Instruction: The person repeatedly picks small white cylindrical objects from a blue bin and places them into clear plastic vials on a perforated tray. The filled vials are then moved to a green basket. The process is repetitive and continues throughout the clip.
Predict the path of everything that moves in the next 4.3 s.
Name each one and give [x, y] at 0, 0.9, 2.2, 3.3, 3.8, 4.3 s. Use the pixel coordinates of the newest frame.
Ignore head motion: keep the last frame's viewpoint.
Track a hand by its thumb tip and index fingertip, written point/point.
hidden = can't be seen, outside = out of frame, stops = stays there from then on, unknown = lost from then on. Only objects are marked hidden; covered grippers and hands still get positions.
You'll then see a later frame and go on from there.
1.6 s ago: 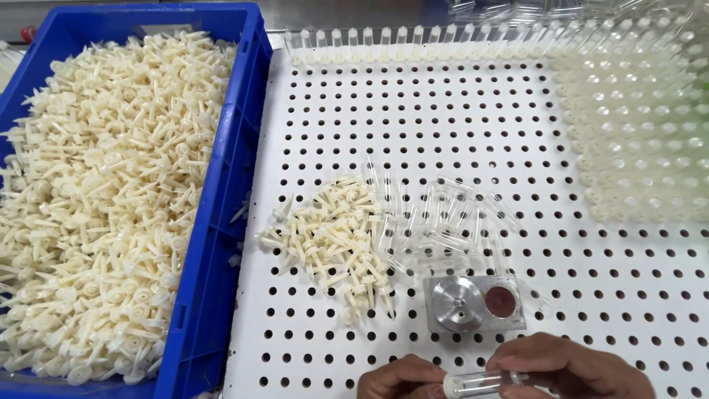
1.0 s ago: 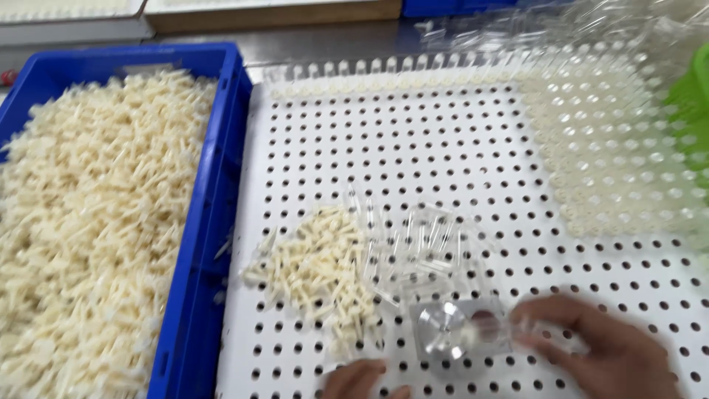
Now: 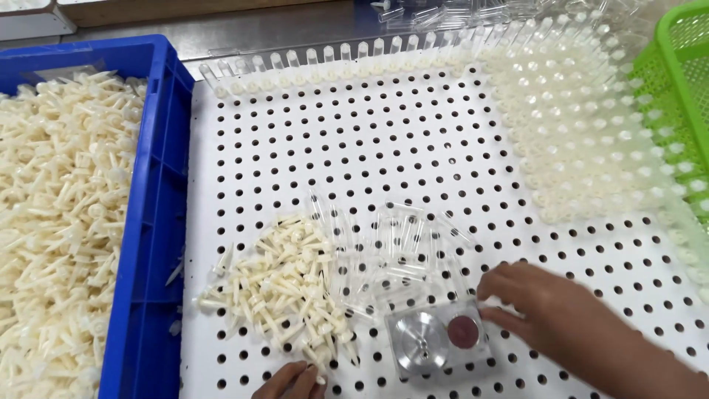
clear plastic vial: [487, 304] [474, 326] [452, 378] hidden hidden hidden
white plastic nozzle plug: [320, 379] [351, 392] [419, 394] hidden hidden hidden
clear plastic vial: [456, 229] [456, 229] [456, 229] [463, 227] [529, 308] [470, 329]
white plastic nozzle plug: hidden hidden hidden [325, 349] [348, 398] [352, 397]
left hand: [321, 380]/[313, 369] [349, 398]/[342, 382] outside/[375, 385] [346, 369]/[332, 352] outside/[340, 388] outside/[345, 387]
right hand: [484, 309]/[483, 286] [489, 344]/[481, 310] [483, 365]/[482, 347] [462, 245]/[476, 229] [544, 326]/[537, 292] [486, 349]/[475, 313]

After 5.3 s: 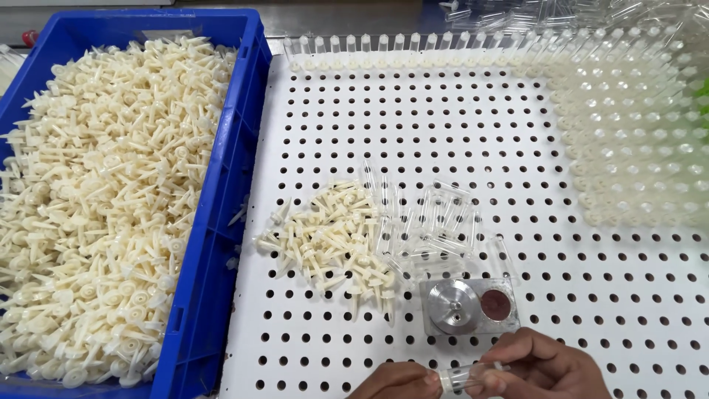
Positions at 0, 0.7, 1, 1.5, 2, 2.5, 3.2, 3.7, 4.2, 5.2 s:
clear plastic vial: [471, 377] [527, 72] [519, 75] [519, 75] [519, 75] [519, 75] [519, 75] hidden hidden hidden
white plastic nozzle plug: [442, 382] [515, 83] [511, 87] [511, 87] [511, 87] [511, 87] [511, 87] hidden hidden hidden
clear plastic vial: [502, 259] [502, 259] [502, 259] [561, 285] [502, 304] [504, 318] [475, 378] [547, 93] hidden hidden
white plastic nozzle plug: hidden [347, 325] [338, 323] [356, 335] [377, 348] [401, 363] [446, 386] [535, 103] hidden hidden
white plastic nozzle plug: hidden hidden hidden hidden hidden hidden hidden hidden [313, 306] [366, 341]
left hand: [422, 368]/[420, 367] [350, 341]/[343, 317] [337, 334]/[333, 321] [352, 362]/[352, 351] [365, 354]/[364, 345] [393, 367]/[394, 356] [429, 385]/[421, 363] [316, 320]/[303, 296] [313, 322]/[305, 304] [358, 347]/[359, 331]
right hand: [496, 371]/[498, 359] [529, 80]/[537, 74] [510, 184]/[526, 181] [557, 301]/[561, 273] [520, 323]/[516, 291] [517, 332]/[517, 313] [495, 376]/[497, 363] [554, 113]/[558, 101] [505, 140]/[505, 130] [575, 309]/[576, 279]

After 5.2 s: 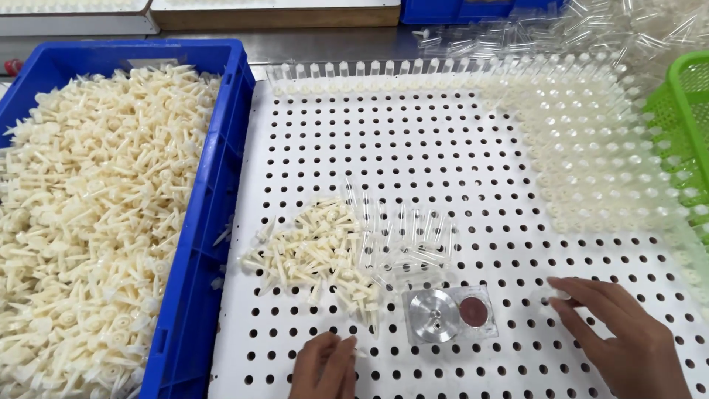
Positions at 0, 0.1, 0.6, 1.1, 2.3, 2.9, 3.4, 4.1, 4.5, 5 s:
clear plastic vial: [553, 296] [542, 295] [488, 310] [487, 308] [541, 115] [533, 102] hidden hidden hidden hidden
white plastic nozzle plug: [357, 351] [364, 350] [366, 352] [394, 376] [527, 123] [520, 115] hidden hidden hidden hidden
clear plastic vial: hidden hidden hidden hidden hidden hidden [449, 264] [515, 308] [486, 312] [488, 329]
white plastic nozzle plug: hidden hidden hidden hidden hidden [347, 347] [339, 334] [354, 329] [354, 329] [403, 375]
left hand: [349, 358]/[350, 342] [358, 360]/[359, 342] [360, 359]/[359, 341] [395, 376]/[394, 359] [371, 353]/[368, 329] [352, 362]/[354, 350] [345, 352]/[346, 336] [356, 357]/[360, 334] [354, 358]/[358, 333] [399, 376]/[397, 360]
right hand: [555, 310]/[554, 282] [548, 307]/[548, 280] [506, 327]/[496, 296] [500, 325]/[499, 299] [543, 130]/[548, 120] [536, 112]/[546, 103] [479, 279]/[456, 258] [532, 325]/[522, 297] [506, 331]/[494, 303] [504, 342]/[502, 319]

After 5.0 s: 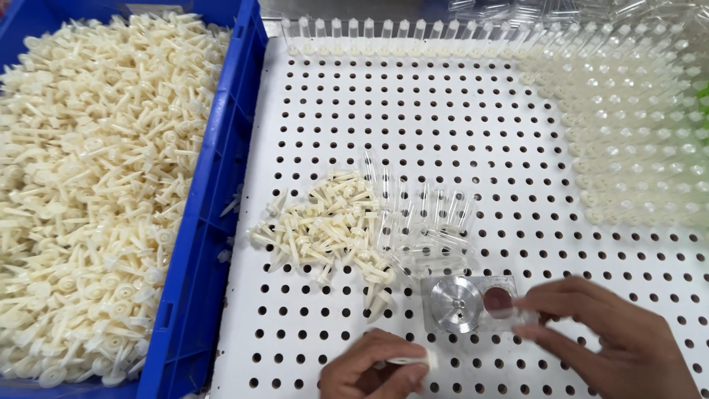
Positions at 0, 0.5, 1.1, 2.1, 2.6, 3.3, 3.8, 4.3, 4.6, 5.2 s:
clear plastic vial: [510, 319] [478, 363] [576, 87] hidden hidden hidden hidden hidden hidden hidden
white plastic nozzle plug: [417, 360] [454, 373] [561, 95] hidden hidden hidden hidden hidden hidden hidden
clear plastic vial: hidden hidden hidden [533, 236] [519, 225] [500, 211] [509, 219] [556, 262] [521, 304] [535, 322]
white plastic nozzle plug: hidden hidden hidden hidden hidden [342, 322] [361, 337] [374, 330] [377, 329] [417, 356]
left hand: [413, 362]/[412, 345] [444, 391]/[444, 371] [370, 329]/[367, 308] [345, 327]/[344, 319] unknown
right hand: [526, 334]/[526, 310] [499, 350]/[498, 350] [585, 96]/[594, 86] [554, 260]/[542, 225] outside [524, 243]/[508, 218] [514, 235]/[501, 205] [561, 281]/[562, 256] [543, 313]/[537, 287] [546, 329]/[541, 306]

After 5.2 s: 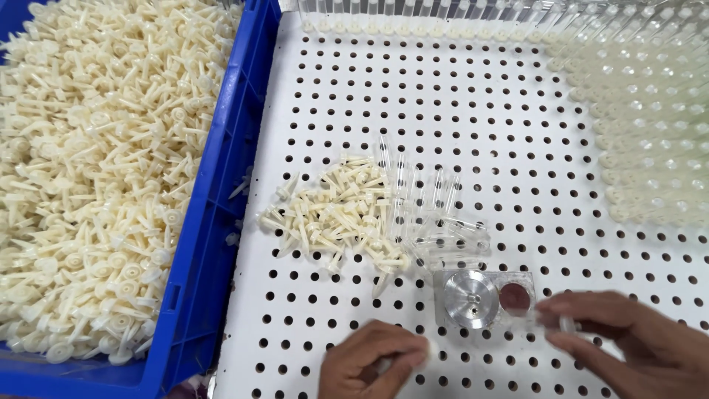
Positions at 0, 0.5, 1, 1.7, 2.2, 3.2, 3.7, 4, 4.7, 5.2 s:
clear plastic vial: [543, 323] [483, 364] [588, 203] hidden hidden hidden hidden hidden hidden hidden
white plastic nozzle plug: [419, 351] [455, 372] [558, 204] hidden hidden hidden hidden hidden hidden hidden
clear plastic vial: hidden hidden hidden [455, 235] [579, 278] [515, 341] [484, 368] [473, 353] [596, 133] hidden
white plastic nozzle plug: hidden hidden hidden [352, 282] [372, 307] [416, 365] [450, 373] [449, 362] [581, 141] hidden
left hand: [406, 348]/[409, 337] [446, 382]/[444, 368] [393, 319]/[381, 290] [373, 299]/[365, 282] [367, 362]/[369, 337] [409, 363]/[410, 352] [437, 375]/[437, 362] [447, 373]/[445, 357] [380, 300]/[383, 270] [374, 314]/[378, 290]
right hand: [553, 331]/[549, 307] [505, 364]/[508, 352] [602, 223]/[606, 206] [453, 249]/[453, 231] [571, 293]/[580, 263] [534, 348]/[528, 323] [510, 370]/[508, 351] [501, 351]/[498, 340] [603, 140]/[609, 130] [451, 242]/[460, 232]

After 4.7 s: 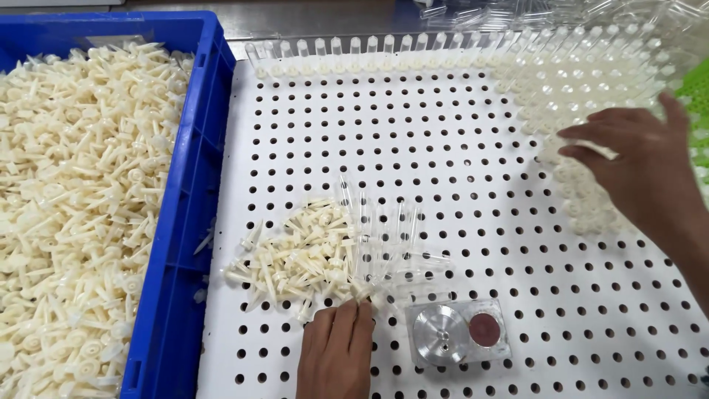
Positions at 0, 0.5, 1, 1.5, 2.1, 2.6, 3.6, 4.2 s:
clear plastic vial: [432, 260] [427, 257] [557, 295] [501, 325] [499, 367] [478, 382] hidden hidden
white plastic nozzle plug: hidden [348, 319] [353, 342] [358, 366] outside outside hidden hidden
clear plastic vial: hidden hidden hidden [417, 218] [417, 218] [417, 218] [417, 218] [509, 246]
left hand: [362, 336]/[363, 304] [357, 352]/[358, 328] [360, 371]/[358, 356] [359, 370]/[354, 358] outside/[417, 391] outside [325, 322]/[313, 290] [306, 325]/[297, 303]
right hand: [567, 152]/[572, 142] [427, 271]/[435, 259] [566, 317]/[567, 283] [521, 344]/[511, 311] [523, 370]/[516, 343] [500, 379]/[496, 362] [522, 154]/[533, 135] [512, 272]/[520, 253]

